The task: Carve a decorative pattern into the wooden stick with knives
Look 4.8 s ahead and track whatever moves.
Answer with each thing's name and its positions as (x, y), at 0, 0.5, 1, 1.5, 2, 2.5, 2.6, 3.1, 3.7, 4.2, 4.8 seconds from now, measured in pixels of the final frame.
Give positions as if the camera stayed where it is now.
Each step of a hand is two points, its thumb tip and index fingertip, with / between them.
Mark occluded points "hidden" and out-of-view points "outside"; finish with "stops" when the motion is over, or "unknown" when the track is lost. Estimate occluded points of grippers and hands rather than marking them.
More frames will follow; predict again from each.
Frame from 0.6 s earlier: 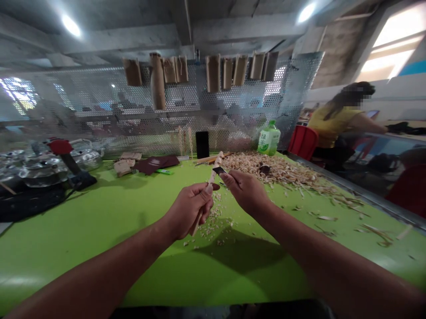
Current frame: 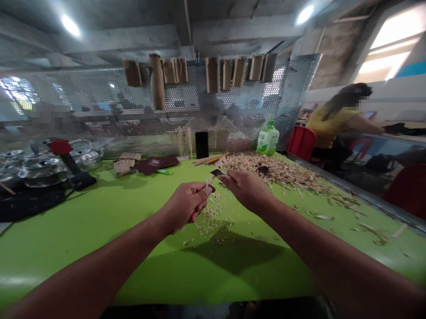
left hand: (213, 189)/(211, 201) (213, 187)/(212, 201) (211, 186)/(216, 189) (213, 190)/(212, 203) (208, 186)/(215, 189) (212, 189)/(211, 203) (213, 190)/(209, 206) (206, 184)/(212, 189) (210, 189)/(216, 193) (207, 185)/(216, 189) (210, 187)/(217, 193)
right hand: (220, 176)/(233, 188) (215, 178)/(226, 193) (221, 174)/(232, 189) (217, 179)/(229, 193) (220, 175)/(231, 190) (218, 179)/(229, 192) (216, 181)/(228, 194) (221, 175)/(231, 190) (217, 179)/(228, 193) (220, 175)/(232, 189) (216, 176)/(225, 193)

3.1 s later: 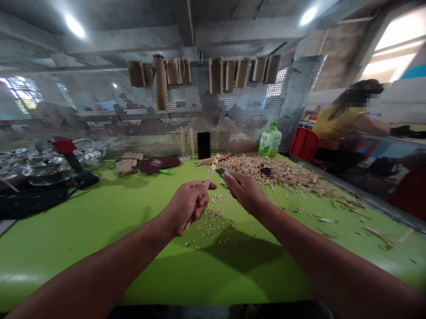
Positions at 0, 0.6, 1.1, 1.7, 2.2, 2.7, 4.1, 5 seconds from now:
left hand: (208, 185)/(214, 189) (213, 189)/(219, 194) (210, 186)/(218, 190) (213, 188)/(219, 194) (210, 186)/(219, 190) (212, 186)/(217, 194) (215, 189)/(215, 202) (214, 189)/(212, 197)

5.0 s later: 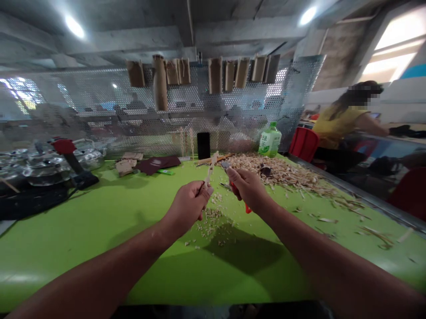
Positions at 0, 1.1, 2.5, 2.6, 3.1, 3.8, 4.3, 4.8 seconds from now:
left hand: (213, 188)/(211, 197) (211, 183)/(214, 187) (210, 184)/(211, 190) (211, 185)/(212, 191) (212, 189)/(215, 191) (212, 189)/(211, 197) (210, 188)/(211, 195) (211, 189)/(215, 194)
right hand: (226, 168)/(232, 186) (225, 177)/(227, 187) (223, 179)/(229, 191) (222, 179)/(229, 191) (221, 179)/(230, 190) (218, 182)/(227, 193) (222, 178)/(230, 190) (222, 178)/(231, 190)

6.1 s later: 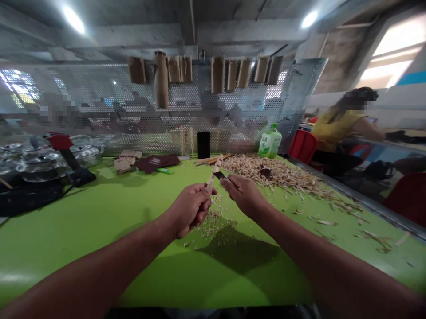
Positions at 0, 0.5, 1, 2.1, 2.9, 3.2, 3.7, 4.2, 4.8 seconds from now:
left hand: (212, 190)/(215, 195) (212, 190)/(214, 198) (211, 188)/(210, 195) (216, 193)/(209, 205) (217, 193)/(213, 202) (211, 187)/(214, 193) (214, 191)/(216, 198) (214, 190)/(214, 199) (212, 189)/(217, 197)

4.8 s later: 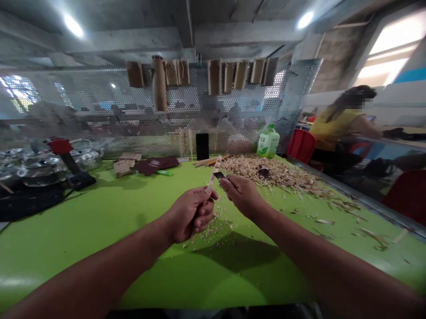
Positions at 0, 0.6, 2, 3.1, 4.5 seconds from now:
carved wooden stick: (211, 183) (211, 187) (211, 185) (208, 182) (205, 173)
red utility knife: (232, 187) (228, 190) (231, 187) (230, 186) (221, 192)
left hand: (210, 190)/(215, 198) (214, 192)/(214, 201) (215, 192)/(218, 191) (210, 187)/(211, 194) (204, 182)/(203, 188)
right hand: (220, 180)/(230, 193) (215, 184)/(226, 196) (220, 180)/(228, 191) (219, 181)/(228, 191) (211, 194)/(215, 197)

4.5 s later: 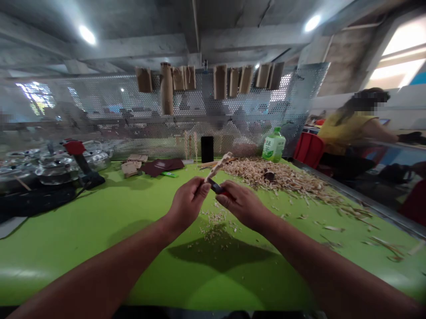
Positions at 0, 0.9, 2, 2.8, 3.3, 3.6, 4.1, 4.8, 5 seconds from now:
carved wooden stick: (210, 175) (195, 177) (210, 171) (210, 172) stops
red utility knife: (226, 195) (222, 218) (223, 193) stops
right hand: (216, 196)/(220, 199) (212, 193)/(215, 204) (216, 194)/(226, 202) (217, 194)/(227, 199) (216, 196)/(226, 202) (217, 194)/(228, 199) (217, 195)/(228, 202) stops

